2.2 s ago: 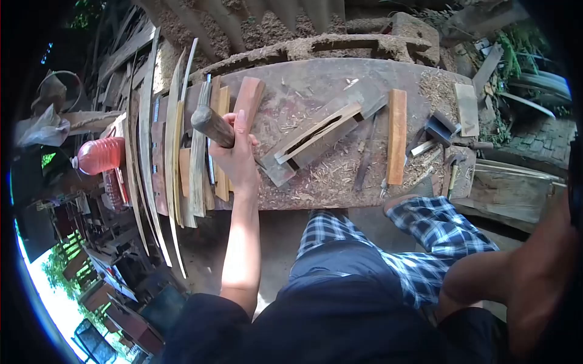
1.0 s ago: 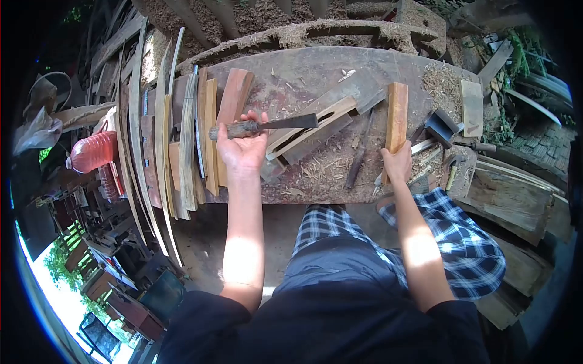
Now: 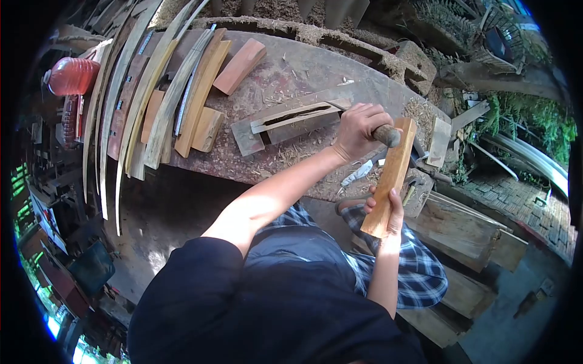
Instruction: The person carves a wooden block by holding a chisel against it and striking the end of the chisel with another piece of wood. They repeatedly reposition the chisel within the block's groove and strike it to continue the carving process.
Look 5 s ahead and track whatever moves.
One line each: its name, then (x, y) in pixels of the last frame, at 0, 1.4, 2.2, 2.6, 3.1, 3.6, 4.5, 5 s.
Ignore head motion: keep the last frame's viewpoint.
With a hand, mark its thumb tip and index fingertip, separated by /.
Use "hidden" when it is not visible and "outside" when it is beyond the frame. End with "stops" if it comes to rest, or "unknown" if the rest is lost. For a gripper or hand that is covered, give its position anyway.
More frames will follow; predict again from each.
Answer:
wooden-handled chisel: (377, 131) (359, 120) (357, 126) (354, 126) (349, 126) (344, 125) (293, 73) (280, 91)
orange-brown wooden bar: (390, 177) (375, 172) (373, 172) (373, 169) (444, 155) (355, 132) (382, 155) (369, 151)
left hand: (397, 134)/(386, 126) (379, 117)/(367, 110) (377, 122)/(366, 117) (375, 123)/(364, 117) (372, 124)/(357, 120) (365, 118)/(349, 117) (321, 68)/(311, 79) (307, 84)/(300, 94)
right hand: (393, 189)/(377, 184) (379, 181)/(367, 178) (378, 180)/(366, 177) (376, 179)/(366, 176) (407, 177)/(433, 156) (361, 174)/(393, 147) (366, 177)/(387, 160) (353, 174)/(376, 158)

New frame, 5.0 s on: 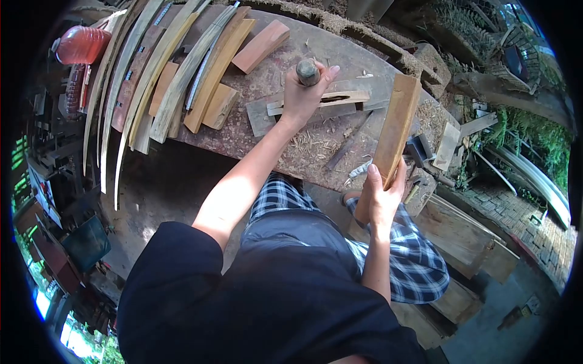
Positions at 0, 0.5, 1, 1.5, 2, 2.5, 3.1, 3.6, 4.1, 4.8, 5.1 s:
wooden-handled chisel: (308, 75) (314, 89) (348, 128) (311, 74) (304, 75) (325, 102) (328, 96) (330, 83) (382, 116) (357, 89) (353, 83)
orange-brown wooden bar: (391, 146) (387, 149) (411, 141) (379, 137) (379, 143) (350, 121) (366, 130) (393, 147) (411, 160) (414, 148) (411, 140)
left hand: (336, 72)/(327, 80) (340, 82)/(331, 90) (364, 123)/(354, 122) (339, 71)/(328, 78) (331, 70)/(323, 79) (350, 94)/(343, 97) (344, 93)/(336, 95) (356, 76)/(346, 82) (400, 116)/(389, 112) (376, 79)/(367, 84) (377, 76)/(368, 81)
right hand: (371, 166)/(392, 153) (367, 169)/(388, 156) (369, 185)/(408, 159) (354, 177)/(389, 151) (355, 176)/(389, 154) (339, 166)/(375, 128) (347, 173)/(385, 144) (369, 178)/(401, 156) (389, 182)/(415, 167) (393, 171)/(417, 156) (394, 165)/(416, 147)

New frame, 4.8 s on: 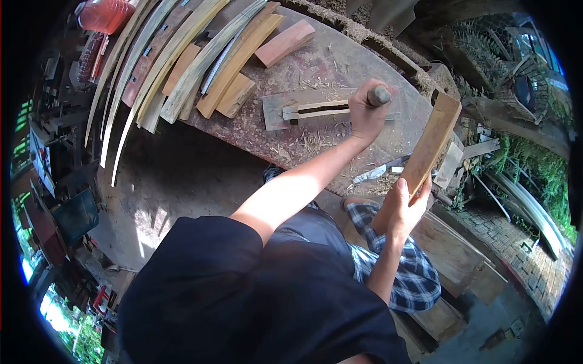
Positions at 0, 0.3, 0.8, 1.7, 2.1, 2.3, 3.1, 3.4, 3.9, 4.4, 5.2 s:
wooden-handled chisel: (377, 96) (374, 91) (385, 115) (370, 67) (362, 70) (356, 68) (364, 71) (358, 67) (361, 64) (358, 66) (387, 104)
orange-brown wooden bar: (423, 159) (421, 151) (416, 124) (421, 152) (414, 161) (411, 159) (414, 154) (416, 153) (412, 155) (411, 151) (425, 104)
left hand: (396, 90)/(387, 94) (398, 88)/(388, 91) (399, 115)/(393, 111) (392, 80)/(384, 81) (386, 74)/(380, 75) (381, 68)/(375, 71) (386, 73)/(380, 76) (383, 69)/(375, 73) (385, 68)/(377, 71) (381, 69)/(374, 71) (395, 110)/(395, 101)
right hand: (401, 179)/(424, 168) (403, 173)/(425, 159) (394, 162)/(430, 138) (402, 167)/(418, 155) (395, 173)/(412, 163) (392, 173)/(409, 163) (394, 169)/(412, 158) (397, 168)/(414, 157) (394, 170)/(412, 160) (393, 165)/(411, 156) (401, 143)/(438, 120)

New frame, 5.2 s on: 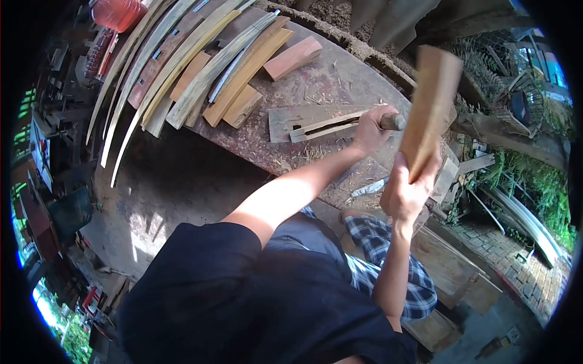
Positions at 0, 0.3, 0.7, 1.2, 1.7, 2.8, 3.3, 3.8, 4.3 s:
wooden-handled chisel: (388, 121) (389, 125) (386, 126) (387, 128) (386, 111) (344, 107) (350, 100) (356, 93) (358, 100)
orange-brown wooden bar: (424, 123) (429, 135) (409, 137) (407, 143) (410, 146) (366, 165) stops
left hand: (396, 127)/(395, 119) (394, 128)/(395, 122) (394, 132)/(396, 124) (395, 133)/(398, 124) (397, 122)/(398, 117) (369, 118)/(361, 114) (373, 110)/(362, 108) stops
right hand: (402, 158)/(436, 137) (408, 162)/(441, 146) (396, 163)/(427, 144) (396, 166)/(431, 146) (392, 159)/(413, 147) (357, 175)/(379, 164) stops

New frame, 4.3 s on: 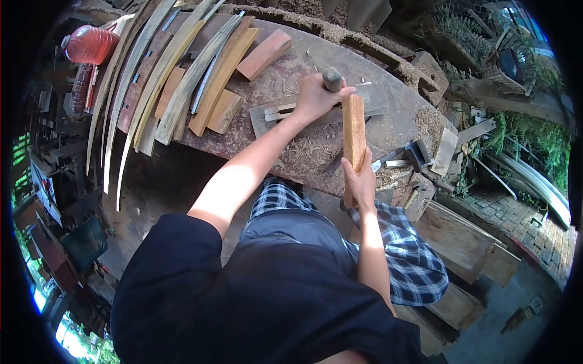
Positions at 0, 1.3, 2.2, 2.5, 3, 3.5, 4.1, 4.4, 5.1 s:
wooden-handled chisel: (332, 83) (360, 122) (315, 78) (323, 85) (360, 116) (358, 124) (302, 77) (324, 82) (365, 114)
orange-brown wooden bar: (354, 147) (391, 130) (356, 151) (353, 150) (387, 142) (417, 140) (353, 151) (352, 152) (393, 116)
left hand: (353, 92)/(342, 90) (359, 120)/(357, 116) (338, 87)/(331, 85) (344, 93)/(337, 91) (362, 121)/(365, 111) (357, 123)/(359, 113) (322, 86)/(320, 84) (340, 91)/(337, 87) (365, 120)/(362, 109)
right hand: (345, 160)/(367, 146) (373, 157)/(402, 132) (346, 163)/(369, 148) (345, 163)/(367, 147) (377, 155)/(391, 143) (374, 179)/(411, 150) (344, 162)/(360, 149) (344, 163)/(360, 150) (387, 153)/(422, 124)

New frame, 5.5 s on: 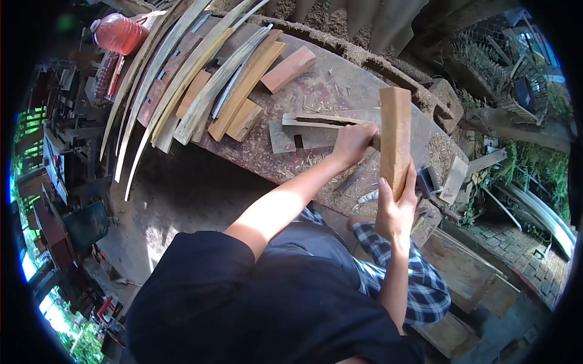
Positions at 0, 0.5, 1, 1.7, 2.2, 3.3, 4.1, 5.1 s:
wooden-handled chisel: (374, 141) (324, 97) (356, 106) (372, 119) (376, 133) (317, 103) (361, 113) (379, 140)
orange-brown wooden bar: (394, 155) (369, 169) (369, 167) (441, 134) (398, 141) (368, 168) (369, 169) (423, 143)
left hand: (375, 143)/(374, 137) (340, 106)/(341, 103) (362, 116)/(362, 113) (375, 125)/(373, 120) (377, 138)/(375, 133) (334, 109)/(333, 105) (365, 119)/(366, 116) (377, 143)/(376, 134)
right hand: (388, 182)/(417, 161) (360, 179)/(380, 166) (360, 178)/(380, 166) (411, 161)/(437, 140) (387, 174)/(424, 145) (360, 177)/(377, 164) (363, 178)/(376, 165) (391, 177)/(431, 149)

